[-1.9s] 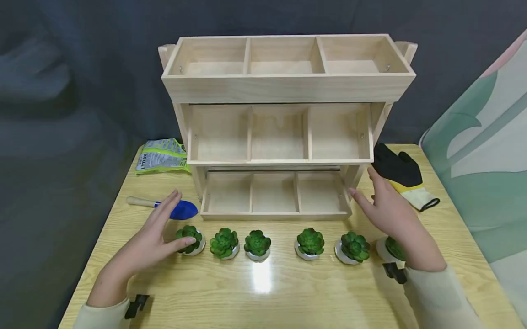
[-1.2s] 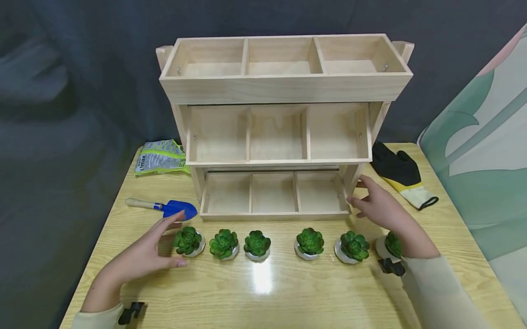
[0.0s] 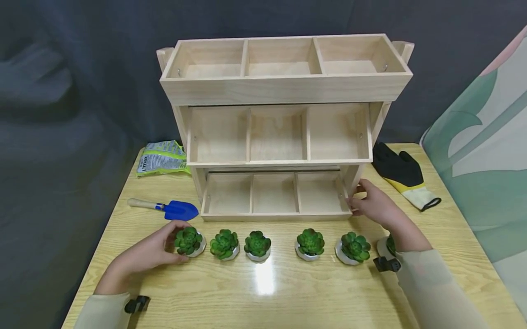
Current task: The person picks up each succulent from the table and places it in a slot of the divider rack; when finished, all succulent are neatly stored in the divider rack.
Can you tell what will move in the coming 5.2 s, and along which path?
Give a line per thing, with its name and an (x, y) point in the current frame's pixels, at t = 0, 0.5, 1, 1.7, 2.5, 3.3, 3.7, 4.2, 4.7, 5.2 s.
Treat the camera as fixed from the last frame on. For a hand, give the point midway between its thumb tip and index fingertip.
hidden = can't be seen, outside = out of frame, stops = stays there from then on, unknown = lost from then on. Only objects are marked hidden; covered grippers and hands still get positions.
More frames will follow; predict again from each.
green succulent in white pot: (190, 242) (190, 243) (190, 243) (184, 234) (195, 219) (214, 205) (223, 200) (232, 196) stops
left hand: (196, 243) (196, 243) (195, 242) (190, 234) (201, 219) (217, 204) (225, 199) (234, 194) (237, 193) (239, 193)

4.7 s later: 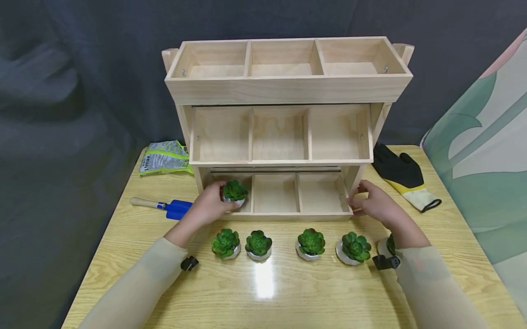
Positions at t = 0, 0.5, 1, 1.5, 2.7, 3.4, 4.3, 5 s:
left hand: (239, 193) (240, 193) (239, 190) (232, 193) (227, 226) (229, 241) (232, 247) (234, 247)

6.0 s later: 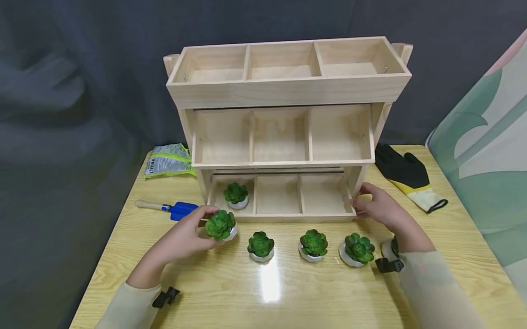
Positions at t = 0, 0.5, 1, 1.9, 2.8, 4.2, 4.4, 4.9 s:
green succulent in white pot: (221, 227) (230, 215) (243, 205) (270, 193) (281, 194) stops
left hand: (227, 227) (236, 216) (249, 205) (276, 193) (287, 194) (289, 195) (288, 192) (284, 192)

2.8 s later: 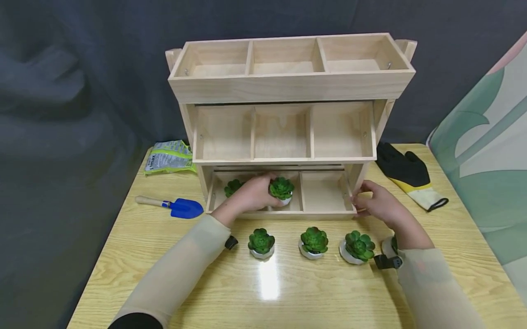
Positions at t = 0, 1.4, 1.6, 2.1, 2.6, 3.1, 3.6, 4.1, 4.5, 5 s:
left hand: (288, 192) (290, 193) (289, 190) (285, 190) (275, 206) (258, 234) (259, 239) (263, 241) stops

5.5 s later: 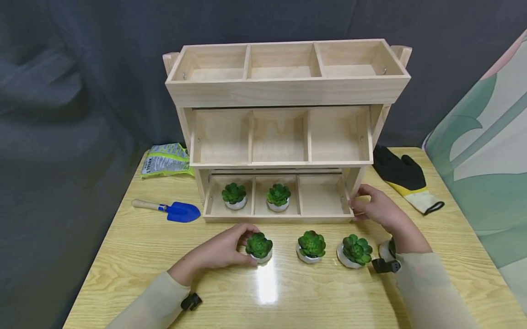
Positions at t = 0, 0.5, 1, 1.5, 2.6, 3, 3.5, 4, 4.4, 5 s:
green succulent in white pot: (259, 248) (261, 247) (263, 237) (280, 217) (314, 195) (323, 194) (328, 195) (330, 197) (328, 196) (323, 196)
left hand: (265, 248) (266, 248) (267, 236) (284, 217) (318, 195) (327, 193) stops

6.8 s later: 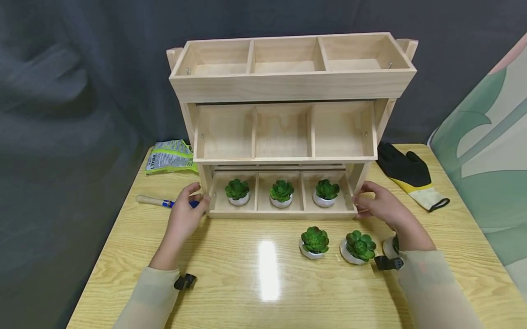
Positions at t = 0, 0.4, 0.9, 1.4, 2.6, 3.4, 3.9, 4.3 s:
right hand: (358, 191) (358, 191) (359, 191) (374, 189) (420, 218) (417, 242) (410, 245) (409, 247)

